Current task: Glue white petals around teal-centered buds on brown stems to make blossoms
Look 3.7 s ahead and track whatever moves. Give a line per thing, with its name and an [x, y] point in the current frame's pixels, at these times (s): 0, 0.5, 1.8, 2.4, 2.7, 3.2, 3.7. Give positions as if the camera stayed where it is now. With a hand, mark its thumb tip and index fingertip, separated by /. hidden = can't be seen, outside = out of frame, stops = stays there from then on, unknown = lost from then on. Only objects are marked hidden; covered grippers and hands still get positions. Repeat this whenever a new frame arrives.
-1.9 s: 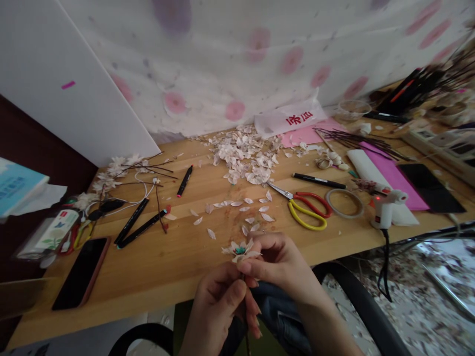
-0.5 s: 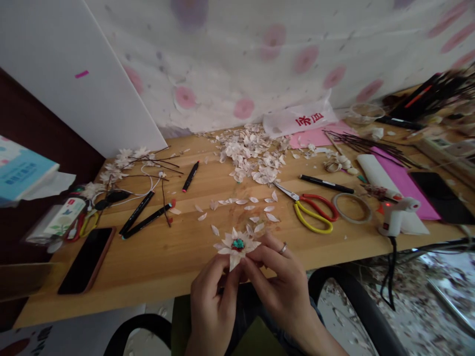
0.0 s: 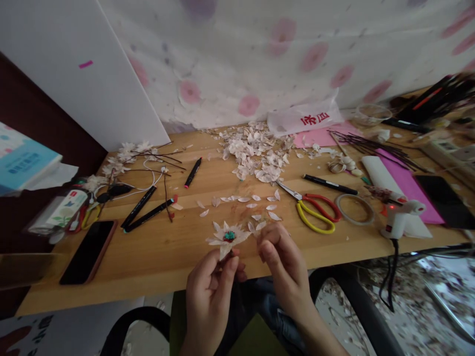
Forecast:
white blossom with teal center on brown stem: [229, 238] [229, 236] [231, 233] [213, 225] [211, 218] [202, 222] [190, 239]
left hand: [238, 253]/[238, 253] [241, 254]/[241, 257] [238, 248]/[249, 257] [225, 235]/[231, 245] [224, 228]/[224, 248] [234, 234]/[219, 246] [255, 249]/[219, 268]
right hand: [267, 240]/[266, 262] [293, 229]/[287, 256] [248, 248]/[254, 254] [305, 206]/[306, 211] [308, 201]/[284, 206] [267, 237]/[263, 237] [254, 256]/[248, 264]

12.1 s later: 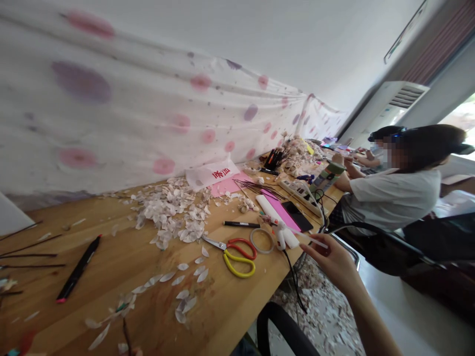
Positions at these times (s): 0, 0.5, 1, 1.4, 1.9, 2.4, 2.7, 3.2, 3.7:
white blossom with teal center on brown stem: hidden [130, 316] [91, 335] [99, 332] [169, 295] [168, 295] [179, 306] [182, 306] [168, 308]
long translucent glue stick: [310, 237] [301, 243] stops
right hand: [298, 243]/[304, 241] [240, 294]/[248, 307] [200, 336]/[214, 349] outside/[168, 354] [282, 264]/[288, 293] [204, 302]/[202, 301] [169, 325]/[169, 346] [173, 323]/[180, 348] [163, 341]/[155, 345]

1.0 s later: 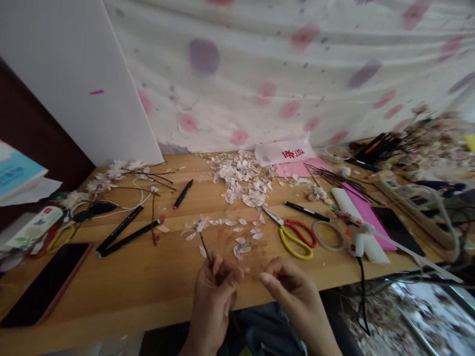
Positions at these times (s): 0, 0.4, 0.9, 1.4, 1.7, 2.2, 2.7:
white blossom with teal center on brown stem: [197, 227] [201, 228] [236, 234] [236, 232] [246, 241] [249, 243] [237, 239]
left hand: [240, 265]/[213, 276] [240, 261]/[222, 280] [252, 270]/[248, 289] [237, 262]/[246, 288] [245, 268]/[252, 297] [244, 270]/[250, 298] [232, 270]/[243, 299]
right hand: [260, 269]/[266, 287] [237, 289]/[240, 263] [359, 266]/[355, 298] [266, 249]/[263, 249] [240, 248]/[237, 262] [242, 249]/[243, 267] [234, 256]/[227, 255]

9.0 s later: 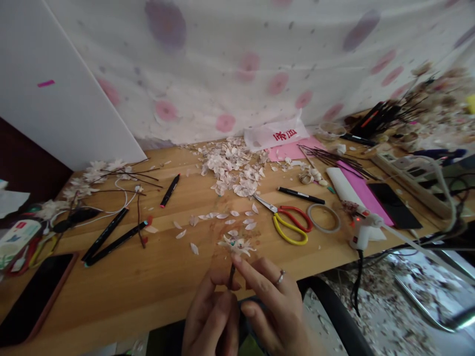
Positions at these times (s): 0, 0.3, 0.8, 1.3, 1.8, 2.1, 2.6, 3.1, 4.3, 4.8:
white blossom with teal center on brown stem: [237, 245] [238, 249] [235, 248] [236, 246] [235, 240] [238, 242] [243, 247] [233, 239] [225, 238] [240, 249]
left hand: [226, 285]/[240, 292] [224, 292]/[239, 297] [229, 290]/[236, 290] [229, 286]/[233, 289] [228, 278]/[237, 280] [235, 280]/[233, 277] [234, 286]/[238, 274] [229, 277]/[237, 270] [224, 270]/[229, 276] unknown
right hand: [242, 308]/[234, 252] [245, 301]/[236, 256] [253, 323]/[240, 262] [265, 306]/[238, 257] [272, 273]/[236, 249] [271, 270]/[240, 252] [273, 273]/[245, 255] [267, 286]/[239, 249] [234, 287]/[228, 269] [231, 260]/[233, 280]

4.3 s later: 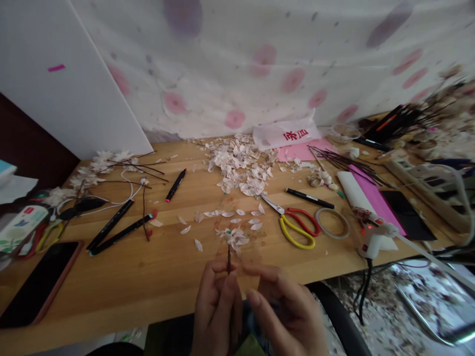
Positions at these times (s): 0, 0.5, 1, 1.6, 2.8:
white blossom with teal center on brown stem: [232, 237] [248, 250] [248, 249] [240, 246] hidden
right hand: [242, 290]/[236, 271] [240, 262]/[240, 282] [240, 264]/[239, 278] [238, 268]/[231, 267] [350, 225]/[366, 238]

